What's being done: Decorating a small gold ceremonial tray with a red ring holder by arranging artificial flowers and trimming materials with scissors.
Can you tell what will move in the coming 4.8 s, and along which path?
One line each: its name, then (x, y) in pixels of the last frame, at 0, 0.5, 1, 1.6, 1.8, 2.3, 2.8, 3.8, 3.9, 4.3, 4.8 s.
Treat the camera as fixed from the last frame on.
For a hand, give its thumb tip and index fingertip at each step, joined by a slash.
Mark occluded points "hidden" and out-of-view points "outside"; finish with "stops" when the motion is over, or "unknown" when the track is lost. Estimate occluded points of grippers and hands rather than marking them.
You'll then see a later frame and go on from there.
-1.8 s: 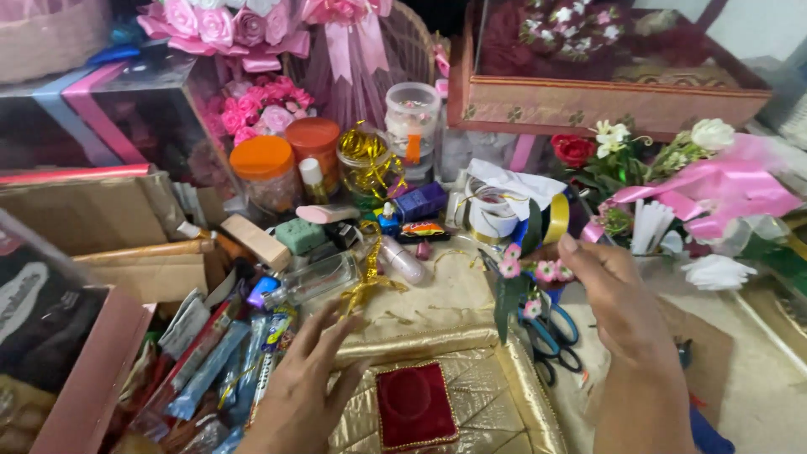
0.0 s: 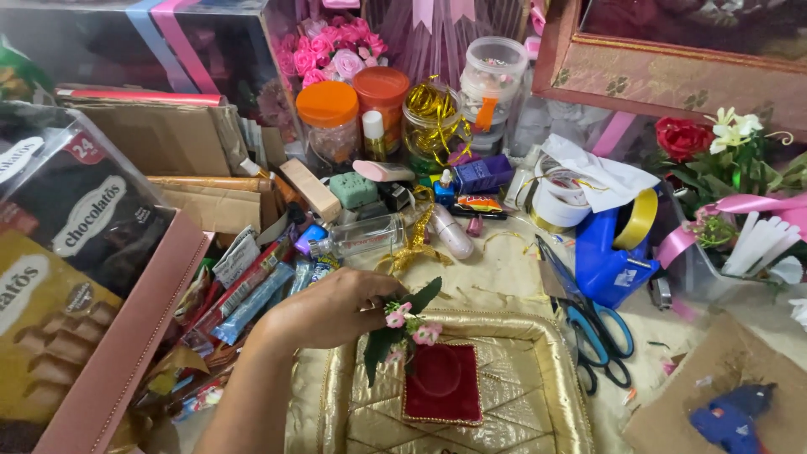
pink artificial flower sprig with green leaves: (403, 325) (416, 318) (444, 313) (461, 335) (464, 336) (460, 339) (456, 316) (364, 256) (370, 261) (350, 256) (353, 256)
left hand: (385, 318)/(405, 302) (395, 309)/(401, 308) (424, 302)/(413, 307) (448, 329)/(450, 297) (448, 330)/(462, 296) (464, 322)/(454, 310) (444, 295)/(449, 282) (346, 245)/(337, 228) (349, 251)/(341, 233) (332, 246)/(327, 226) (334, 247)/(328, 228)

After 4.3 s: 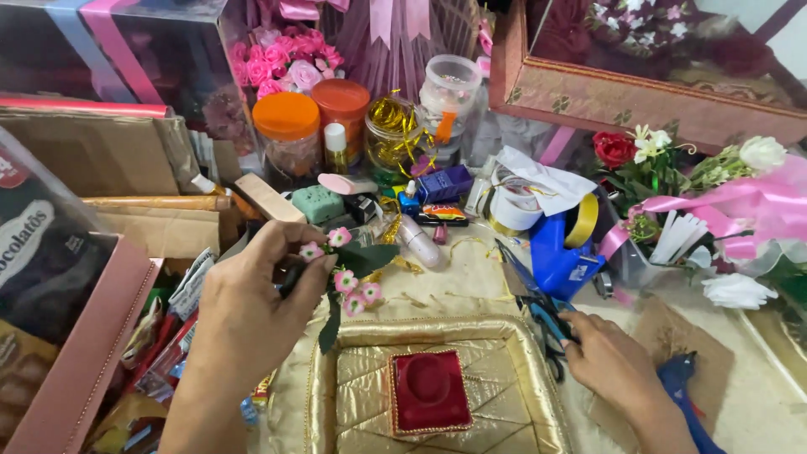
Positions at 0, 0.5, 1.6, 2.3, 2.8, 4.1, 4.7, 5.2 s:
pink artificial flower sprig with green leaves: (343, 271) (348, 270) (338, 272) (341, 272) (341, 273) (339, 399) stops
blue and black handled scissors: (538, 303) (545, 296) (446, 336) (432, 343) (426, 335) (420, 324) (413, 323) (413, 327)
left hand: (324, 262)/(317, 241) (328, 262)/(320, 243) (321, 260)/(313, 242) (327, 261)/(318, 243) (322, 260)/(323, 239) (399, 387)/(388, 358) (378, 384)/(387, 330) (378, 381)/(394, 330)
right hand: (568, 338)/(563, 313) (570, 323)/(567, 287) (481, 304)/(469, 318) (455, 317)/(457, 334) (452, 314)/(463, 320) (443, 301)/(461, 309) (437, 294)/(447, 310) (440, 302)/(459, 307)

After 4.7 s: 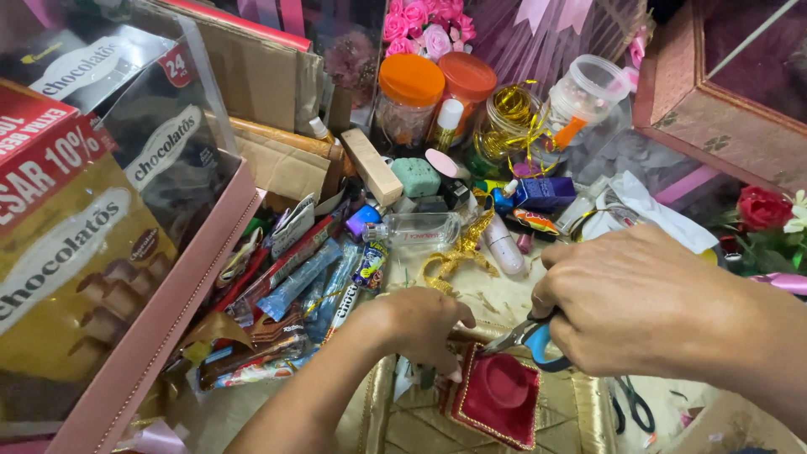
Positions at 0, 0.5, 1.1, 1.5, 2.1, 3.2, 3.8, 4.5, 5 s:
pink artificial flower sprig with green leaves: (409, 376) (414, 375) (418, 377) (418, 374) (425, 371) (468, 368) hidden hidden hidden
blue and black handled scissors: (527, 333) (529, 338) (526, 340) (543, 375) (606, 378) (620, 329) (620, 339) (637, 336) (616, 342)
left hand: (458, 379)/(468, 326) (459, 376)/(475, 328) (465, 379)/(480, 340) (464, 376)/(475, 342) (463, 366)/(478, 336) (484, 438)/(499, 333) (486, 421)/(492, 317) (488, 434)/(481, 325) (477, 415)/(471, 328)
right hand: (572, 314)/(567, 331) (576, 323)/(587, 333) (562, 329)/(588, 330) (574, 380)/(597, 376) (659, 410)/(645, 381) (633, 358)/(628, 336) (621, 368)/(629, 339) (660, 372)/(645, 337) (630, 366)/(615, 341)

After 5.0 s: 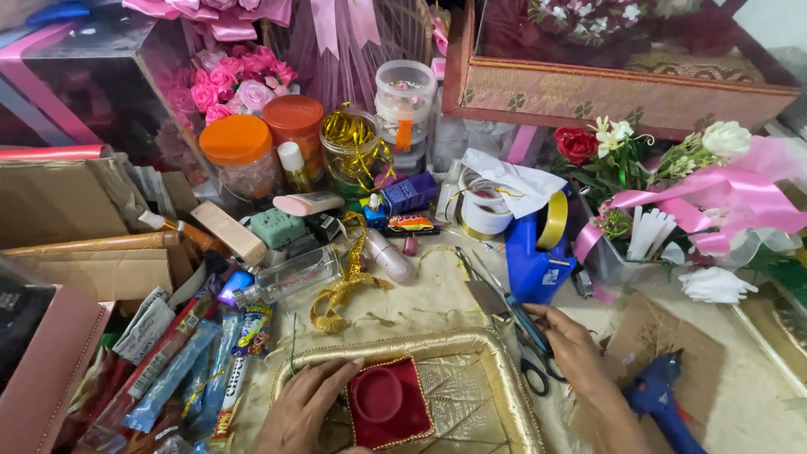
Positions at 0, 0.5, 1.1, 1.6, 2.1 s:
blue and black handled scissors: (517, 310) (499, 299) (496, 293) stops
thin green wire stem: hidden hidden (535, 343) (547, 332) (595, 339)
left hand: (373, 445)/(361, 357) outside/(360, 363) (373, 453)/(358, 364) outside/(349, 362) (337, 404)/(327, 368)
right hand: (538, 326)/(521, 308) (519, 322)/(516, 305) (538, 346)/(542, 352) (552, 337)/(552, 346) (679, 368)/(686, 381)

